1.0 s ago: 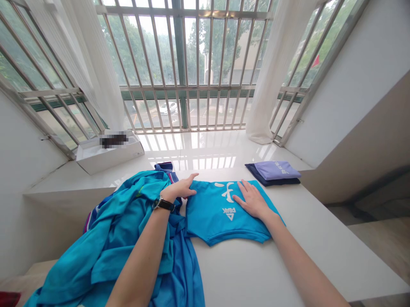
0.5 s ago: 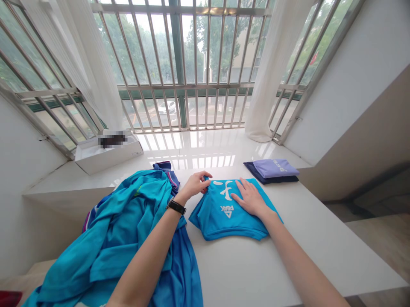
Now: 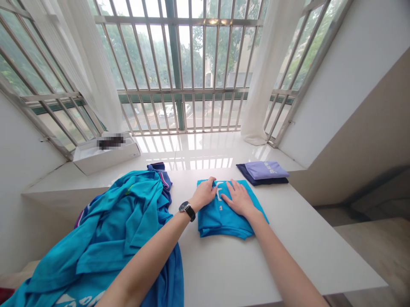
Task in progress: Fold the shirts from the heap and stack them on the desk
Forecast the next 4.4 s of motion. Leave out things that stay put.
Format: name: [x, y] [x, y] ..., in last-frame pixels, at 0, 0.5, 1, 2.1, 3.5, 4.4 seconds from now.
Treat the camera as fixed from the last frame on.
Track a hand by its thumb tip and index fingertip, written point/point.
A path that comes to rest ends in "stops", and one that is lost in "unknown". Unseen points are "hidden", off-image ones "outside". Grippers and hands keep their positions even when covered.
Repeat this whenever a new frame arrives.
turquoise T-shirt with white print: [229, 210] [228, 209] [228, 210] [219, 227] stops
left hand: [216, 187]/[218, 181] [221, 216]/[216, 195] [222, 220]/[219, 198] [207, 209]/[211, 199] [199, 204]/[204, 201] [192, 203]/[201, 201]
right hand: [222, 194]/[227, 182] [222, 194]/[227, 182] [222, 196]/[222, 186] [220, 201]/[223, 206] [228, 198]/[225, 197] [232, 199]/[228, 199]

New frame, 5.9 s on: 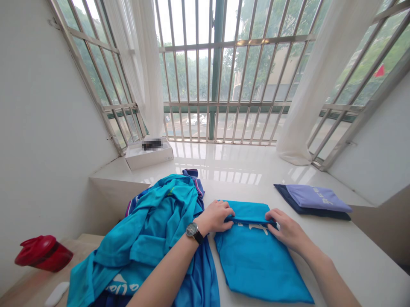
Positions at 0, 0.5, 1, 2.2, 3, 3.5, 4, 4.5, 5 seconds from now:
turquoise T-shirt with white print: [257, 250] [257, 251] [257, 250] [257, 252] [252, 237] [247, 229] stops
left hand: [232, 223]/[235, 217] [236, 222]/[237, 220] [234, 222]/[237, 221] [245, 242]/[243, 230] [238, 244]/[240, 247] [231, 232]/[228, 225] [228, 234]/[229, 223] [227, 232]/[229, 226] [229, 230]/[230, 230]
right hand: [269, 223]/[266, 222] [264, 221]/[261, 222] [269, 224]/[268, 227] [286, 215]/[279, 209] [286, 271]/[279, 262] [276, 235]/[281, 248] [274, 238]/[282, 254] [276, 238]/[279, 237] [270, 239]/[269, 247]

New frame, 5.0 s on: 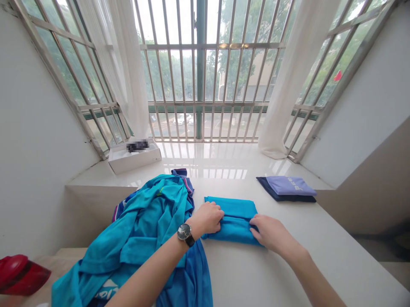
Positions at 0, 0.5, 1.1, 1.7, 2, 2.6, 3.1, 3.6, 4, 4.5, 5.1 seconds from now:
turquoise T-shirt with white print: [232, 220] [229, 212] stops
left hand: [219, 222]/[219, 222] [214, 214]/[216, 213] [223, 217]/[218, 213] [223, 217]/[215, 213] [223, 217]/[215, 214] [222, 215]/[217, 213] [222, 213]/[217, 212] [221, 212]/[216, 211] [221, 211]/[216, 210] [221, 210]/[217, 211] [221, 211]/[214, 212]
right hand: [254, 225]/[253, 232] [247, 216]/[243, 216] [237, 214]/[240, 214] [238, 215]/[239, 216] [238, 215]/[240, 216] [239, 215]/[239, 215] [241, 214]/[245, 217] [242, 211]/[244, 213] stops

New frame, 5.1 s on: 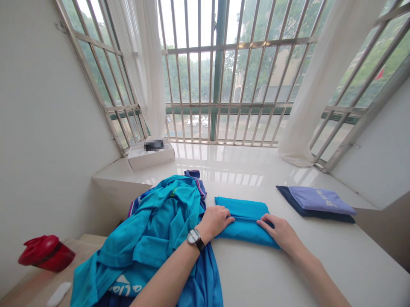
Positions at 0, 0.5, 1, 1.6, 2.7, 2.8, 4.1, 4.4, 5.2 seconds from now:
left hand: [235, 220]/[227, 220] [234, 219]/[227, 218] [234, 218]/[227, 218] [228, 221]/[222, 219] [227, 218]/[224, 216] [227, 217]/[224, 215] [224, 213]/[221, 212] stops
right hand: [258, 220]/[262, 227] [258, 219]/[262, 226] [258, 219]/[265, 224] [264, 219]/[272, 224] [263, 219]/[266, 224] [263, 220]/[265, 224] [260, 222]/[258, 221] stops

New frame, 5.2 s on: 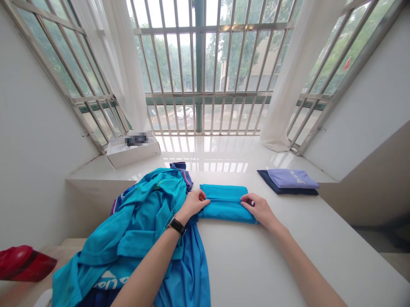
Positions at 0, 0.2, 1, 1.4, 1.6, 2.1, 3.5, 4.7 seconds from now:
turquoise T-shirt with white print: [225, 203] [225, 203] [228, 203] [225, 203] [230, 207] [236, 217] [230, 218] [230, 218]
left hand: [210, 200]/[207, 200] [207, 201]/[205, 199] [238, 210]/[236, 196] [238, 210]/[235, 195] [239, 217]/[240, 201] [233, 214]/[232, 200] [227, 211]/[228, 196] [229, 206]/[226, 193]
right hand: [243, 202]/[241, 202] [242, 202]/[241, 202] [256, 192]/[253, 193] [246, 199]/[244, 199] [246, 202]/[244, 201] [245, 213]/[244, 217] [229, 208]/[227, 198] [229, 210]/[229, 198]

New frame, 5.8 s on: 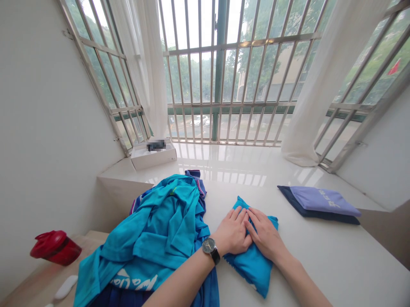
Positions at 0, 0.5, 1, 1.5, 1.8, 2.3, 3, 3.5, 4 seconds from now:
turquoise T-shirt with white print: [250, 243] [249, 244] [250, 241] [250, 241] [251, 240] [253, 233] [250, 228] stops
left hand: [254, 235]/[251, 213] [256, 240]/[248, 217] [259, 245]/[250, 217] [257, 249]/[249, 220] [259, 250]/[250, 219] [256, 242]/[249, 216] [252, 233]/[246, 211] [254, 235]/[247, 217] [251, 235]/[247, 217]
right hand: [246, 221]/[245, 211] [247, 220]/[248, 212] [246, 226]/[247, 212] [249, 225]/[248, 211] [249, 224]/[250, 211] [253, 220]/[253, 207] [250, 220]/[251, 208] stops

